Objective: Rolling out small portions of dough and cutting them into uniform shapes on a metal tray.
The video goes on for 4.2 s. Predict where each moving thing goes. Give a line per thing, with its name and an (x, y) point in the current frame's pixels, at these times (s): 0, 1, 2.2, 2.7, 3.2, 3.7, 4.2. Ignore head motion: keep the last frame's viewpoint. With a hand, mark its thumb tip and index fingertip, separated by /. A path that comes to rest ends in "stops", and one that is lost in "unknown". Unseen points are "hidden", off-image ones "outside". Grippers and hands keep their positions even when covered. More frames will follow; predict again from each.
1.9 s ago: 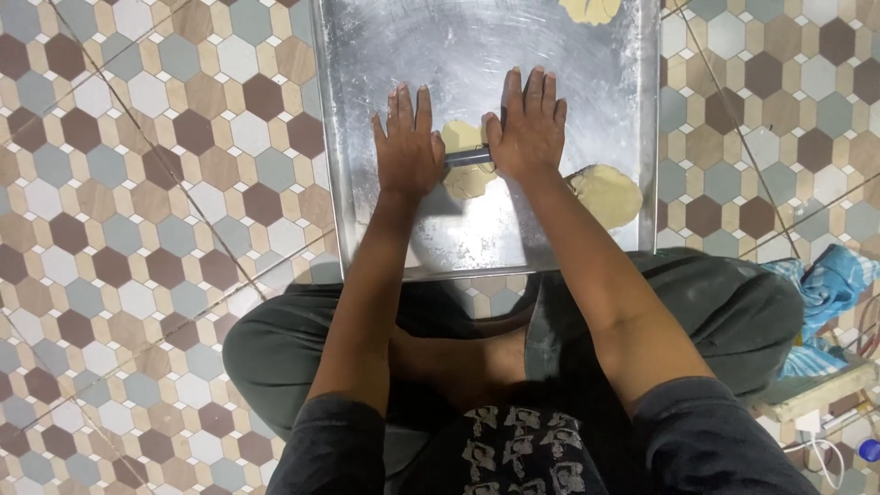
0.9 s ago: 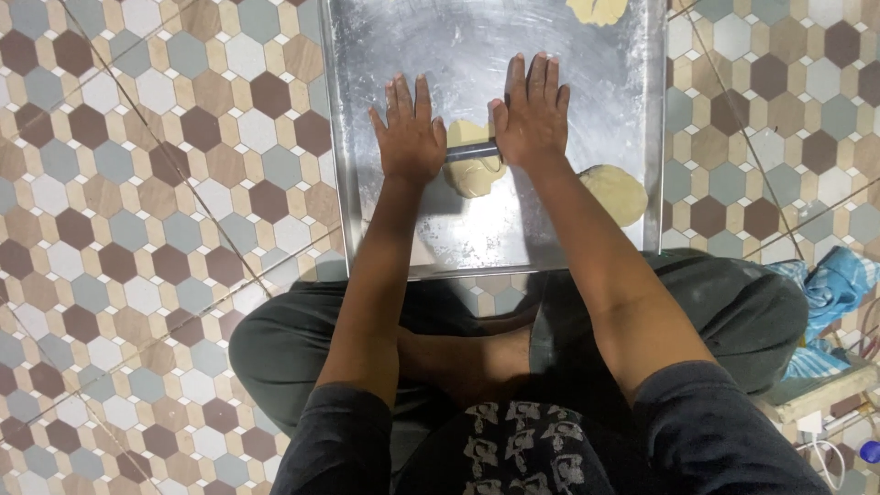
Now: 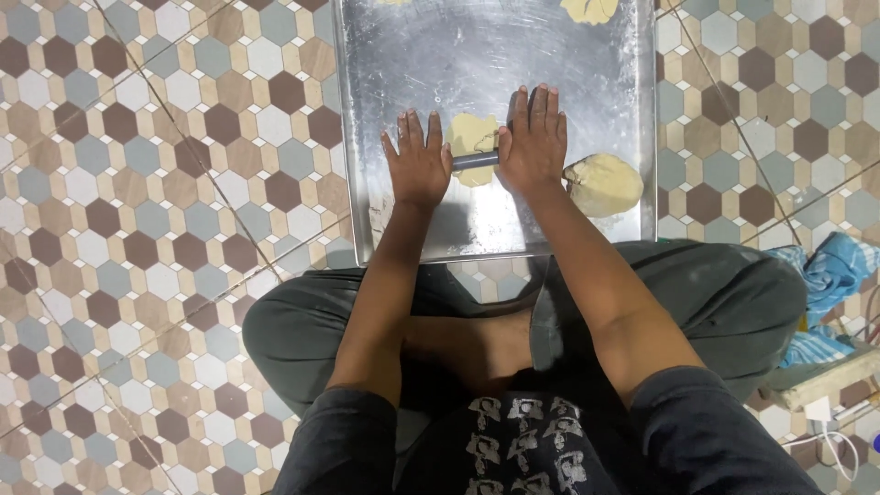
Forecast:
gray pipe rolling pin: (474, 159) (472, 143) (470, 141) (471, 155) (471, 145) (469, 139) (472, 147)
left hand: (448, 148)/(432, 114) (445, 120)/(426, 76) (434, 113)/(417, 69) (437, 140)/(422, 103) (436, 118)/(416, 83) (437, 108)/(417, 73) (440, 129)/(422, 95)
right hand: (503, 130)/(524, 90) (495, 95)/(515, 52) (496, 92)/(525, 49) (502, 121)/(522, 76) (501, 102)/(525, 59) (497, 91)/(525, 47) (505, 116)/(530, 72)

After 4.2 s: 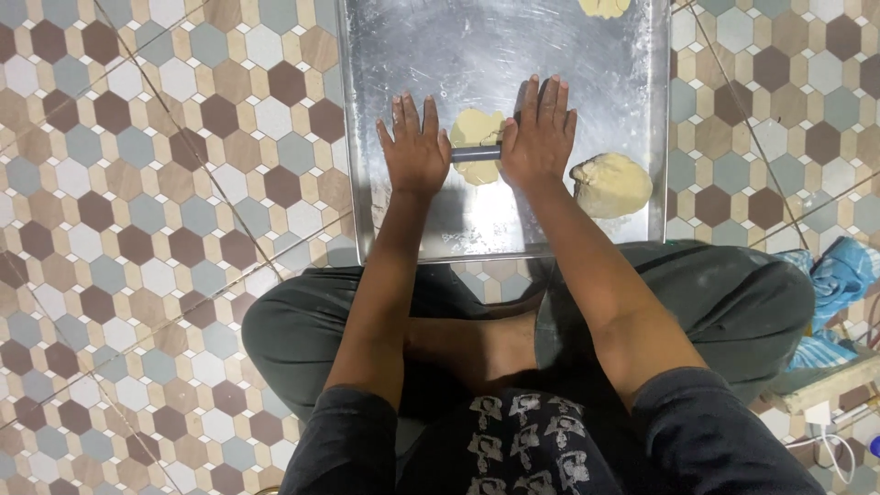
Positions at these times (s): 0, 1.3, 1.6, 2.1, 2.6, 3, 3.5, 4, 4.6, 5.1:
gray pipe rolling pin: (476, 153) (483, 133) (477, 81) (325, 122) (347, 110) (350, 118) (349, 126) (433, 120) (456, 113) (522, 74)
small metal cookie cutter: (491, 142) (491, 142) (491, 142) (499, 154) (529, 127) (479, 142) (467, 135) stops
left hand: (443, 134)/(426, 99) (436, 146)/(439, 133) (435, 115)/(422, 99) (331, 213)/(336, 218) (347, 181)/(344, 183) (347, 179)/(346, 179) (346, 179)/(346, 177) (405, 163)/(389, 152) (416, 126)/(400, 102) (417, 245)/(399, 196)
right hand: (511, 123)/(537, 79) (547, 106)/(555, 61) (543, 173)/(539, 145) (504, 172)/(505, 172) (535, 149)/(533, 149) (486, 160)/(484, 160) (478, 152)/(473, 147) (514, 109)/(501, 75) (506, 104)/(495, 96) (567, 127)/(568, 99)

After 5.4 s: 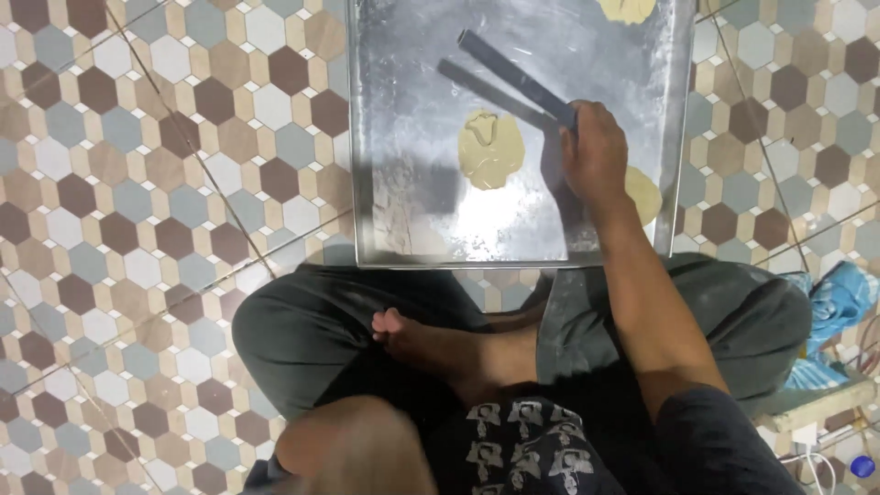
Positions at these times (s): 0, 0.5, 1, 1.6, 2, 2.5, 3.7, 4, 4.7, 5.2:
gray pipe rolling pin: (523, 83) (481, 138) (479, 139) (474, 139) (476, 133) (476, 132) (479, 131) (478, 129) (481, 147) (478, 133)
left hand: (415, 293)/(408, 251) (434, 162)/(437, 122) (423, 151)/(429, 130) (438, 157)/(431, 112) (441, 124)/(428, 94) (436, 116)/(423, 83) (439, 110)/(425, 77) (437, 111)/(424, 75) (450, 146)/(429, 110) (437, 112)/(416, 80)
right hand: (559, 129)/(569, 110) (527, 136)/(517, 126) (525, 146)/(518, 124) (508, 110)/(518, 75) (510, 97)/(521, 56) (510, 92)/(526, 49) (513, 80)/(539, 40) (511, 76)/(538, 36) (519, 111)/(543, 67) (514, 88)/(543, 40)

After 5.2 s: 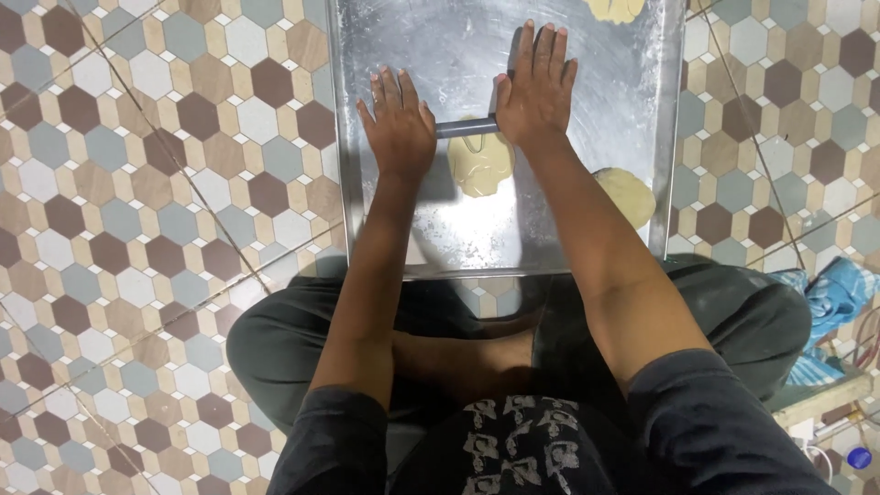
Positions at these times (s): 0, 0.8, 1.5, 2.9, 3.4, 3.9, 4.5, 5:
gray pipe rolling pin: (467, 127) (471, 137) (468, 132) (468, 133) (471, 133) (473, 132) (491, 142) (486, 137)
left hand: (424, 106)/(400, 73) (438, 132)/(413, 97) (427, 110)/(405, 75) (434, 121)/(416, 86) (437, 149)/(436, 102) (431, 142)/(432, 114) (389, 182)/(353, 138) (383, 210)/(350, 173)
right hand: (503, 78)/(533, 27) (505, 101)/(531, 54) (503, 87)/(525, 35) (503, 95)/(527, 41) (504, 108)/(528, 54) (502, 106)/(527, 52) (512, 200)/(533, 185) (505, 194)/(528, 194)

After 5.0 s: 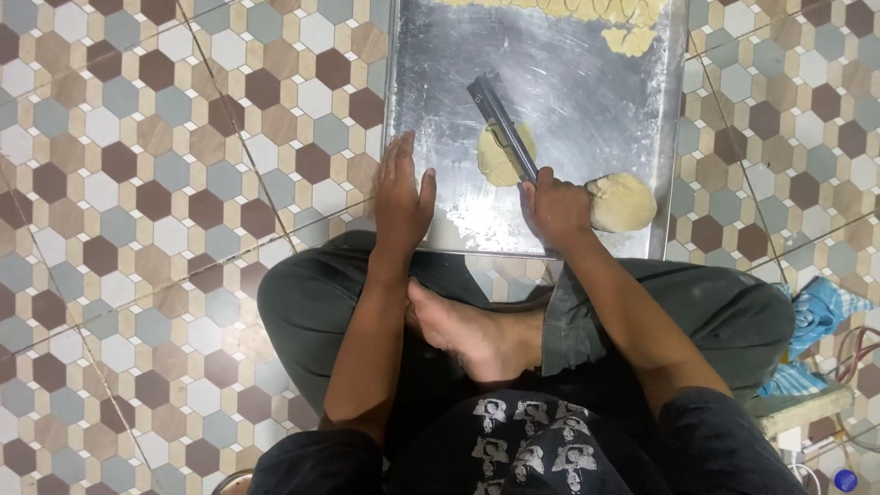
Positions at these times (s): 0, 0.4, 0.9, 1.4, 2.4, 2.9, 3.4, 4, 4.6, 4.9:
gray pipe rolling pin: (514, 138) (511, 141) (517, 140) (568, 111) (544, 92) stops
flattened sheet of yellow dough: (505, 154) (505, 154) (505, 154) (505, 154) (505, 154) (503, 143) (508, 139) stops
left hand: (431, 172)/(411, 134) (430, 171)/(412, 134) (426, 169)/(411, 129) (430, 163)/(426, 134) (439, 161)/(446, 150) (465, 164)/(470, 154) (486, 170)/(491, 159) (492, 142)/(491, 140) (493, 136)/(492, 131) (493, 132)/(493, 131)
right hand: (528, 185)/(546, 189) (527, 188)/(545, 191) (530, 185)/(548, 191) (570, 159)/(586, 171) (513, 182)/(511, 180) (518, 167)/(515, 168) (520, 152)/(520, 153) (528, 150)/(529, 131) (518, 155)/(523, 140) (524, 149)/(525, 145)

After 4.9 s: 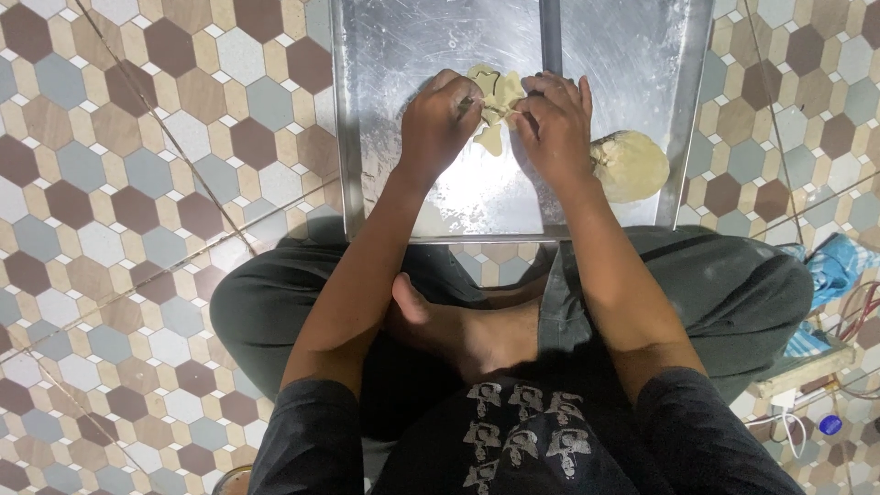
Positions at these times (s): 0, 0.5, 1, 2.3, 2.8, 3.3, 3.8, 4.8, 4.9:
flattened sheet of yellow dough: (499, 102) (492, 92) (487, 79) (462, 42) (443, 71) (437, 77) stops
left hand: (476, 105)/(476, 103) (475, 97)/(471, 92) (468, 88)/(467, 82) (444, 69)/(440, 36) (424, 53)/(427, 47) (412, 55)/(414, 44) (419, 59)/(421, 50) stops
right hand: (515, 118)/(516, 115) (516, 97)/(515, 95) (512, 63)/(508, 61) (484, 20)/(475, 11) (538, 65)/(520, 47) (532, 96)/(522, 85) (529, 82)/(521, 90) (529, 86)/(522, 88) (525, 91)/(520, 90)

